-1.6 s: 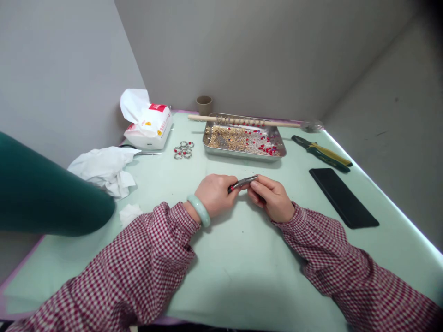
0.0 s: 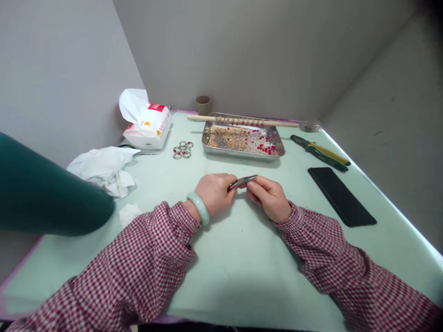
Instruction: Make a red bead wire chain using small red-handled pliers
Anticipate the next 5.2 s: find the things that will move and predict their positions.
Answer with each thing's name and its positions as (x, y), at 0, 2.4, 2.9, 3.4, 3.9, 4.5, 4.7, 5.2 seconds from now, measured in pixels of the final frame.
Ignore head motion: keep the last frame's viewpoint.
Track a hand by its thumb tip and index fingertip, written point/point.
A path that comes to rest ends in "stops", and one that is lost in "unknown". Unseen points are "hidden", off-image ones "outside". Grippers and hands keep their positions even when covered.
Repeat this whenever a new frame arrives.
small red-handled pliers: (241, 182) (240, 182) (244, 187) (240, 181) (235, 176) (237, 178) (238, 177) (237, 174)
red bead wire chain: (245, 185) (254, 191) (256, 195) (252, 191) (239, 184) (249, 191) (244, 181) (243, 177)
left hand: (235, 186)/(234, 191) (239, 188)/(233, 193) (240, 192)/(235, 195) (238, 187)/(232, 191) (233, 183)/(230, 189) (234, 183)/(230, 189) (234, 183)/(230, 188) (233, 182)/(229, 183)

